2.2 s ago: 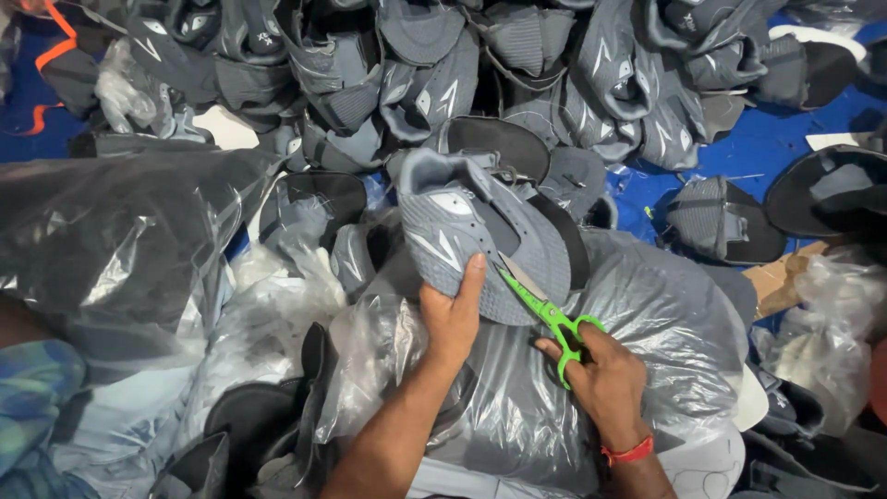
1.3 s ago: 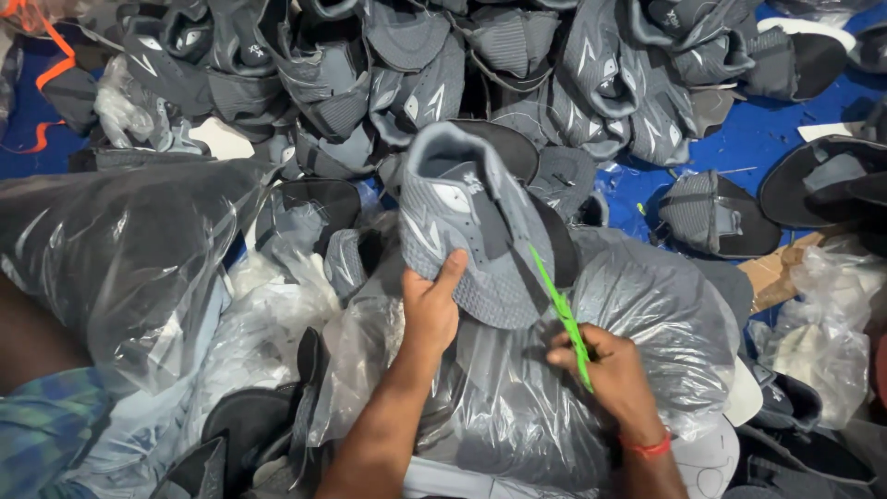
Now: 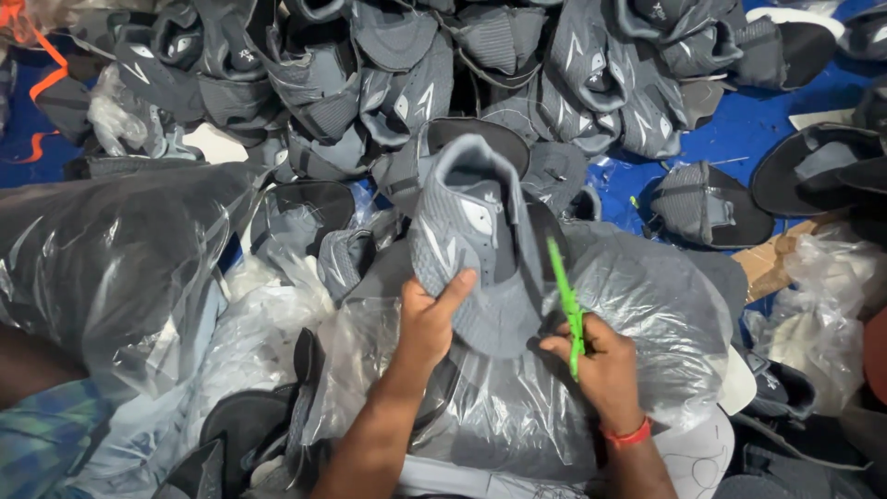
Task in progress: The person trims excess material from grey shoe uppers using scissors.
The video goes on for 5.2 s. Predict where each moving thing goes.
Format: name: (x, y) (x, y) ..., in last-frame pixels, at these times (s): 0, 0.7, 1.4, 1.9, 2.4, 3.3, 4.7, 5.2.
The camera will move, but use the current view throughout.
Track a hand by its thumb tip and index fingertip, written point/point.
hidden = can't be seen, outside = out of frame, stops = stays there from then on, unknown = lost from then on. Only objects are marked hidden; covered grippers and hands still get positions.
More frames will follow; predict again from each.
green-handled scissors: (570, 305) (560, 297) (559, 294) (539, 307) (531, 315) (526, 323) (547, 306) (545, 305)
grey shoe upper: (475, 247) (472, 277) (479, 282) (434, 284) (403, 309) (490, 250) (464, 280) (467, 280)
left hand: (467, 277)/(468, 262) (464, 281)/(464, 277) (470, 286)/(468, 280) (432, 273)/(434, 262) (430, 272)/(428, 267) (467, 317)/(468, 296) (461, 303)/(466, 310) (465, 303)/(463, 322)
right hand: (544, 343)/(560, 333) (538, 332)/(585, 331) (562, 323)/(587, 338) (521, 344)/(570, 336) (520, 348)/(567, 344) (521, 341)/(556, 338) (551, 327)/(572, 336) (548, 328)/(570, 336)

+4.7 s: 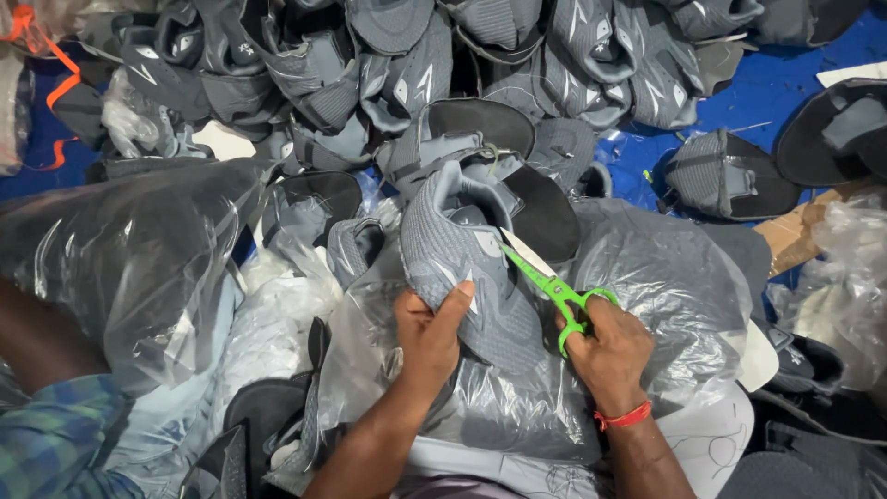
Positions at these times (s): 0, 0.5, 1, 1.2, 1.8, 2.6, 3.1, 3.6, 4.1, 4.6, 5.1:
green-handled scissors: (557, 290) (555, 288) (554, 288) (602, 275) (678, 283) (689, 263) (576, 304) (559, 334) (553, 324) (609, 273) (699, 275)
grey shoe upper: (468, 266) (472, 266) (470, 264) (470, 261) (545, 311) (529, 309) (475, 256) (487, 250) (486, 250) (509, 301) (556, 270)
left hand: (466, 289)/(471, 296) (471, 289)/(469, 308) (458, 282)/(462, 271) (420, 258)/(424, 225) (477, 274)/(494, 281) (560, 311)/(528, 317) (452, 254)/(448, 229) (479, 274)/(465, 244) (478, 273)/(468, 243) (458, 272)/(480, 269) (513, 319)/(514, 300)
right hand: (562, 311)/(584, 319) (558, 312)/(582, 319) (549, 307)/(578, 318) (566, 304)/(582, 304) (602, 324)/(606, 282) (621, 292)/(617, 293) (548, 337)/(568, 316) (562, 386)/(542, 367) (535, 370)/(545, 358) (567, 336)/(572, 320) (612, 295)/(631, 311)

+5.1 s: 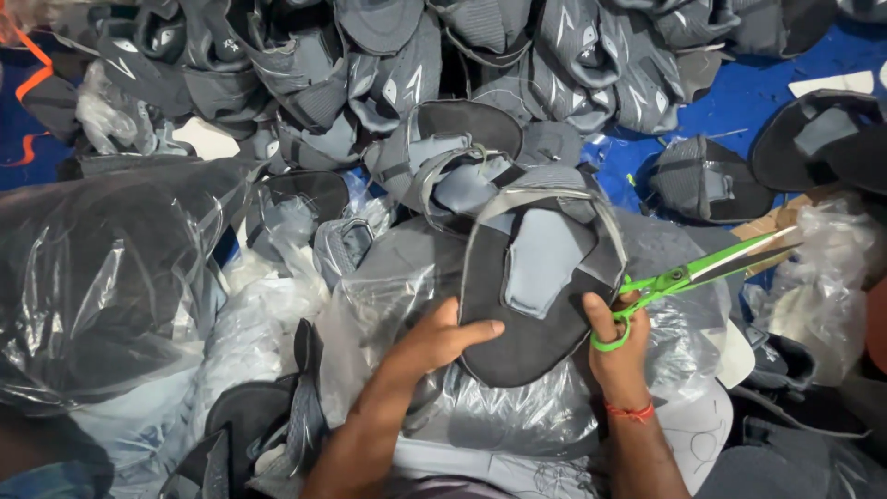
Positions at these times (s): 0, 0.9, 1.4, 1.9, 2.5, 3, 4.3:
green-handled scissors: (675, 281) (528, 294) (527, 292) (518, 301) (517, 300) (520, 308) (658, 277)
grey shoe upper: (538, 277) (436, 200) (445, 202) (458, 227) (460, 225) (448, 213) (562, 270)
left hand: (496, 327)/(496, 307) (448, 282)/(454, 264) (443, 277)/(447, 265) (431, 266)/(440, 269) (434, 268)/(440, 270) (426, 264)/(436, 262) (518, 292)/(501, 238)
right hand: (592, 302)/(611, 317) (520, 327)/(549, 316) (523, 322)/(553, 320) (511, 335)/(548, 322) (509, 335)/(545, 321) (516, 336)/(550, 331) (579, 324)/(579, 295)

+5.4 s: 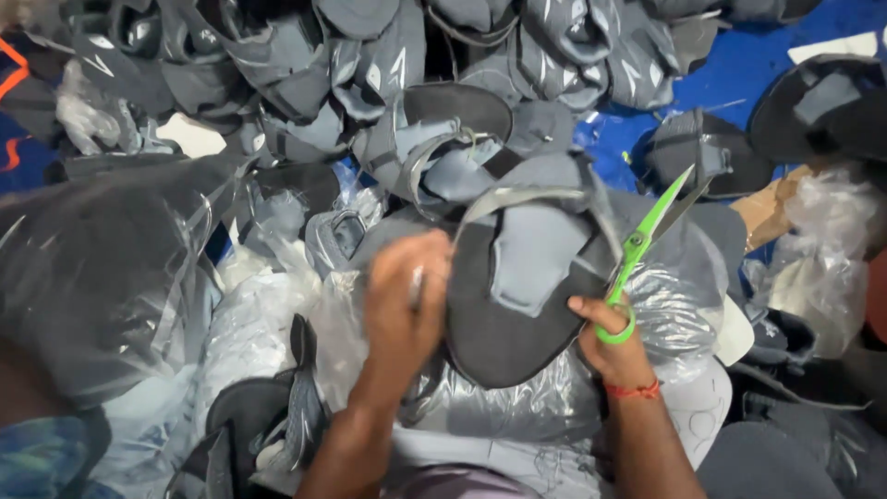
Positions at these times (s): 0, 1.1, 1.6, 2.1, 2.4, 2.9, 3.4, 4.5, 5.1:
green-handled scissors: (635, 249) (540, 290) (544, 289) (539, 284) (524, 286) (509, 282) (510, 279) stops
grey shoe upper: (527, 270) (429, 299) (433, 294) (417, 285) (410, 290) (401, 293) (404, 290) stops
left hand: (451, 274)/(458, 255) (388, 299)/(396, 265) (383, 297)/(391, 261) (365, 293)/(376, 272) (376, 294)/(379, 273) (472, 274)/(463, 244) (473, 281)/(470, 246) (477, 275)/(469, 240) (475, 273)/(463, 235)
right hand: (579, 312)/(577, 289) (522, 339)/(544, 317) (524, 330)/(549, 316) (521, 326)/(568, 316) (513, 328)/(560, 318) (507, 324)/(546, 309) stops

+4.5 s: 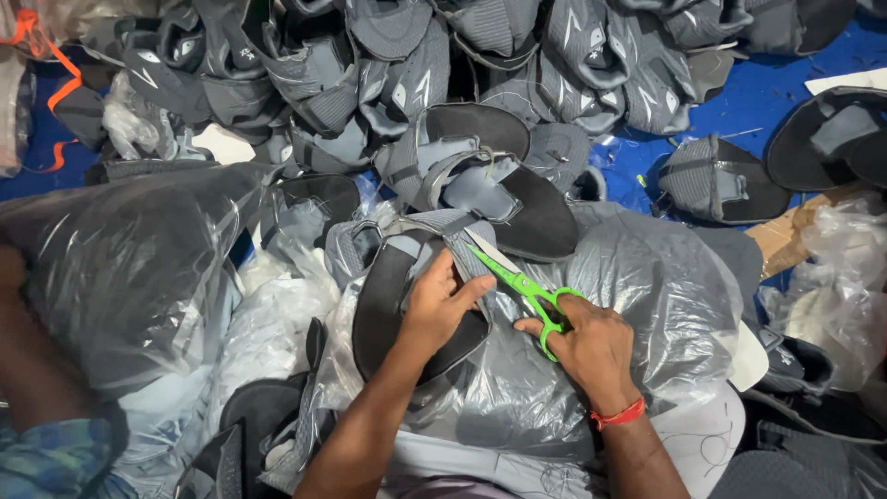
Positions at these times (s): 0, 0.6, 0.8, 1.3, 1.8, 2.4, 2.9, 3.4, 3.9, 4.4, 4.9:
green-handled scissors: (523, 283) (522, 281) (520, 281) (521, 282) (523, 282) (522, 282) (526, 282) (567, 272) (523, 287) (527, 286) (551, 284)
right hand: (516, 325)/(559, 318) (516, 324)/(558, 317) (516, 324)/(556, 315) (516, 324)/(556, 315) (516, 325)/(560, 318) (516, 327)/(558, 317) (516, 326)/(557, 315) (536, 313)/(576, 310) (520, 327)/(559, 316) (523, 328)/(562, 318) (538, 317)/(571, 317)

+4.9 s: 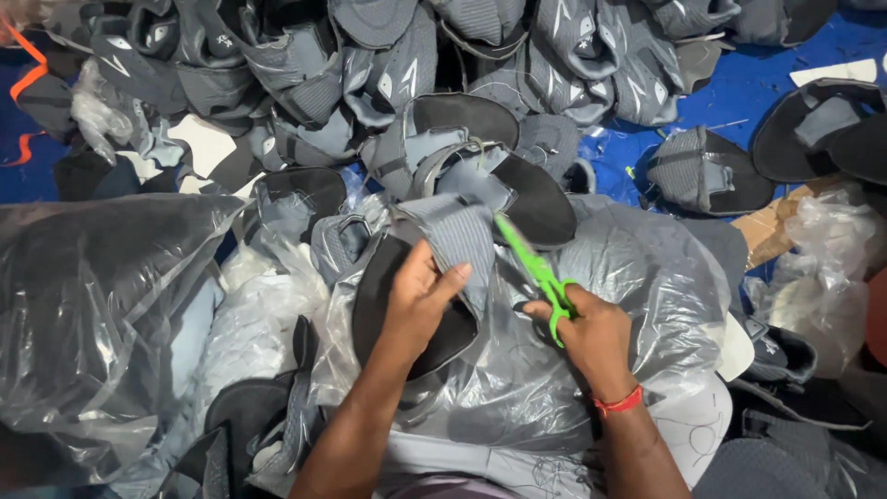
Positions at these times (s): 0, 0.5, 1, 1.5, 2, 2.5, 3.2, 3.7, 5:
green-handled scissors: (541, 274) (524, 305) (538, 298) (513, 300) (519, 303) (522, 297) (556, 262) (614, 239) (513, 355)
grey shoe upper: (423, 281) (402, 244) (404, 246) (376, 226) (397, 235) (405, 240) hidden hidden hidden
grey shoe upper: (496, 191) (496, 191) (496, 191) (496, 191) (496, 191) (496, 191) (496, 191) (496, 191) (353, 311)
left hand: (467, 269)/(463, 230) (397, 231)/(386, 197) (412, 238)/(390, 208) (405, 229)/(372, 198) (433, 238)/(403, 204) (435, 239)/(414, 206) (665, 337)/(676, 260) (459, 227)/(473, 183) (217, 275)/(234, 305)
right hand: (527, 307)/(560, 307) (509, 358)/(551, 324) (519, 329)/(555, 323) (506, 340)/(549, 327) (511, 336)/(550, 329) (511, 330)/(557, 330) (534, 305)/(563, 310) (579, 272)/(578, 287) (531, 328)/(446, 366)

